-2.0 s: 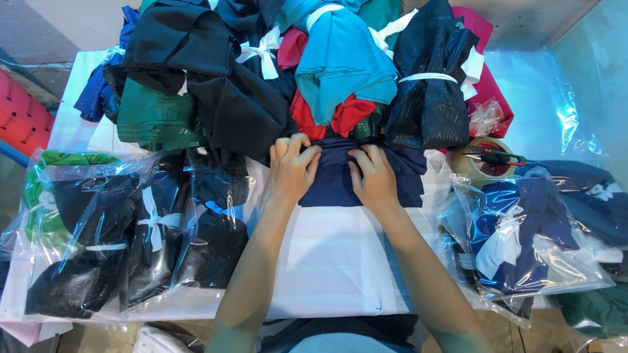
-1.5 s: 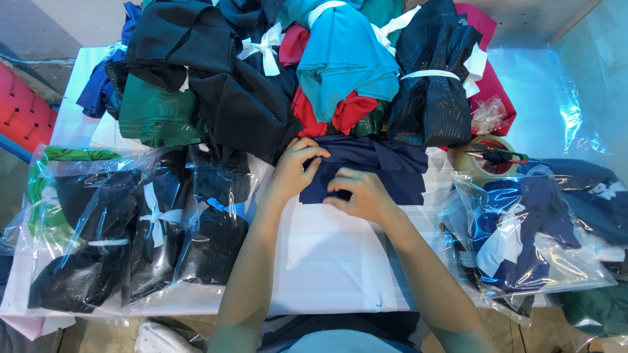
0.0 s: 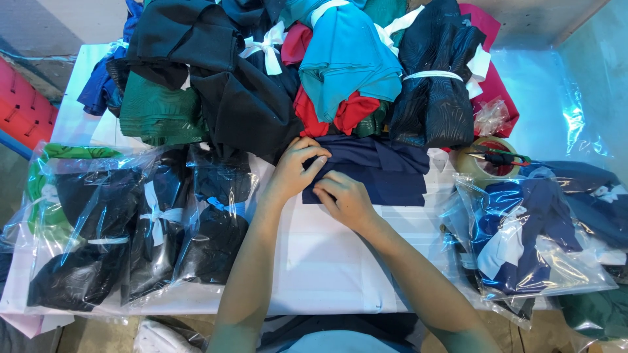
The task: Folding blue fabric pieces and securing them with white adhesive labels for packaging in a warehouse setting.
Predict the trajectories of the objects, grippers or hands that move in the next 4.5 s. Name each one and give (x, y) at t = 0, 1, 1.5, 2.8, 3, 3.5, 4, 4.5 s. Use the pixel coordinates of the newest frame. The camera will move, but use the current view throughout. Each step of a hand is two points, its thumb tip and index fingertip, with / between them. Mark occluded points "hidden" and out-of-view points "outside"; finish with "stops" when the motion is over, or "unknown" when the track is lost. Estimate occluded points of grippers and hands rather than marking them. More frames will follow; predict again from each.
left hand: (324, 156)/(327, 158) (323, 152)/(320, 162) (316, 141)/(317, 151) (318, 149)/(326, 151) (325, 158)/(327, 160) (324, 165)/(323, 164) (307, 139)/(307, 138) (327, 200)/(330, 182)
right hand: (316, 188)/(315, 190) (367, 161)/(382, 146) (350, 168)/(356, 151) (316, 195)/(318, 197) (321, 188)/(321, 192) (330, 174)/(333, 172) (356, 163)/(353, 150) (360, 160)/(357, 151)

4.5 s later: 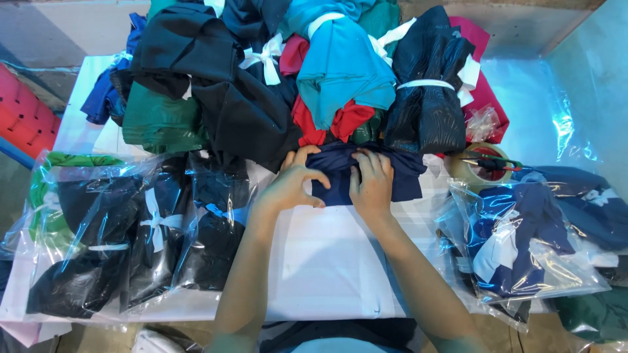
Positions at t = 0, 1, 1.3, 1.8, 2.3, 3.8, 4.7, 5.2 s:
stack of navy blue fabric pieces: (355, 176) (352, 163) (352, 162) (351, 164) (348, 171) (347, 219) (351, 203) (350, 202)
left hand: (325, 204)/(328, 187) (333, 168)/(324, 143) (327, 169)/(324, 148) (331, 175)/(331, 149) (330, 166)/(321, 171) (321, 177)/(327, 178) (329, 167)/(331, 164) (321, 162)/(325, 160)
right hand: (356, 165)/(354, 156) (357, 164)/(357, 154) (356, 172)/(361, 146) (360, 174)/(363, 153) (351, 175)/(354, 167) (390, 169)/(386, 167) (353, 166)/(354, 162) (356, 161)/(356, 162)

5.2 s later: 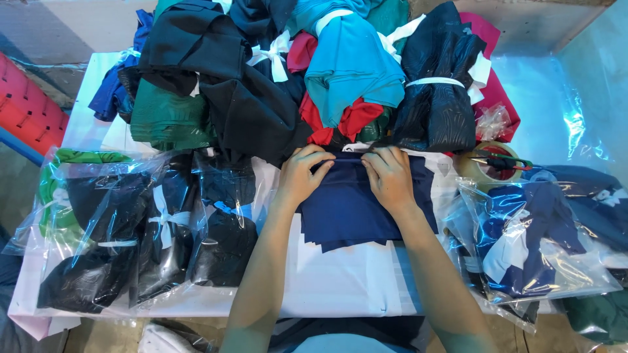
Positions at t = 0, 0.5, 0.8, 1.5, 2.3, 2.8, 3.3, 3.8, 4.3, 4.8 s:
stack of navy blue fabric pieces: (358, 201) (359, 202) (358, 201) (370, 194) (361, 200) (360, 198) (362, 199) (366, 192) (361, 198) (361, 197)
left hand: (329, 160)/(333, 158) (335, 165)/(338, 166) (332, 169)/(333, 174) (331, 165)/(337, 176) (338, 189)/(341, 176) (328, 161)/(331, 156) (327, 164)/(332, 164) (324, 154)/(327, 151) (345, 180)/(348, 164) (328, 165)/(338, 168)
right hand: (365, 160)/(364, 160) (383, 162)/(375, 160) (368, 179)/(364, 177) (317, 222)/(322, 227) (350, 174)/(344, 174) (373, 163)/(376, 153) (373, 163)/(373, 161) (320, 226)/(330, 224) (352, 173)/(349, 166) (374, 159)/(369, 158)

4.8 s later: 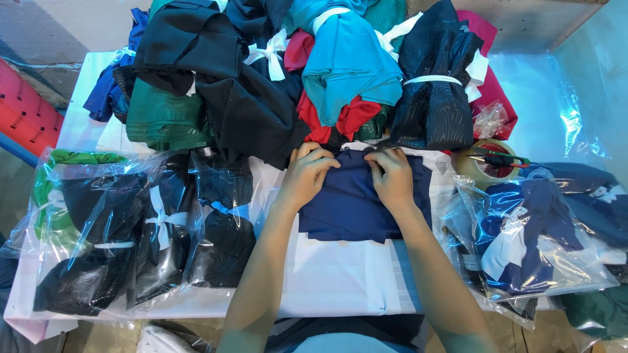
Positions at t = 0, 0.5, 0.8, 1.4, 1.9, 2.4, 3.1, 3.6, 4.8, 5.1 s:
left hand: (326, 164)/(336, 167) (334, 169)/(339, 157) (315, 147)/(322, 146) (314, 148)/(321, 146) (322, 154)/(328, 153) (326, 162)/(334, 153) (319, 155)/(320, 141) (337, 165)/(332, 169) (340, 171)/(335, 166) (329, 160)/(331, 160)
right hand: (373, 158)/(367, 157) (352, 172)/(351, 166) (317, 221)/(323, 213) (318, 212)/(320, 213) (327, 194)/(324, 197) (362, 160)/(357, 164) (360, 166)/(365, 158) (359, 172)/(352, 172) (350, 172)/(347, 172) (347, 184)/(350, 163)

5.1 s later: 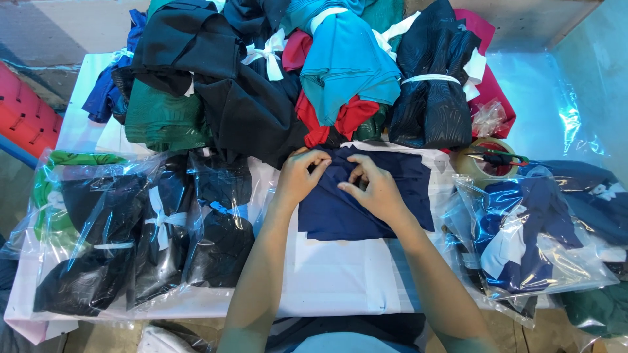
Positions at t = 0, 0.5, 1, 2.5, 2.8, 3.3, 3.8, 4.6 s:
left hand: (328, 160)/(330, 160) (336, 173)/(335, 159) (325, 154)/(323, 146) (323, 199)/(330, 183) (323, 186)/(328, 180) (324, 165)/(326, 147) (331, 165)/(334, 163) (320, 152)/(326, 150)
right hand: (345, 183)/(348, 162) (348, 184)/(349, 176) (344, 172)/(343, 170) (330, 184)/(329, 192) (328, 193)/(330, 184) (358, 156)/(360, 151) (349, 168)/(349, 169) (313, 227)/(318, 229)

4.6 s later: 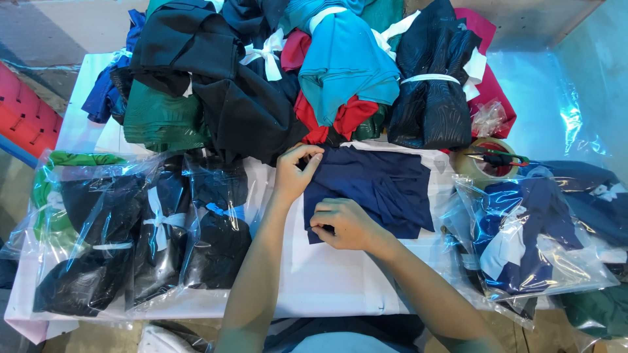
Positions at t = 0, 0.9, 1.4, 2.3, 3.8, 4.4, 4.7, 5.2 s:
stack of navy blue fabric pieces: (368, 191) (364, 194) (369, 194) (369, 192) (373, 185) (376, 184) stops
left hand: (319, 153)/(325, 150) (330, 162)/(338, 152) (318, 152)/(326, 152) (337, 176)/(335, 173) (325, 156)/(327, 153) (336, 170)/(337, 160) (332, 163)/(334, 154) (313, 147)/(318, 145)
right hand: (311, 227)/(317, 229) (366, 154)/(369, 158) (335, 182)/(339, 184) (351, 168)/(342, 172) (325, 219)/(323, 219) (345, 170)/(342, 152) (343, 173)/(355, 148) (347, 173)/(355, 166)

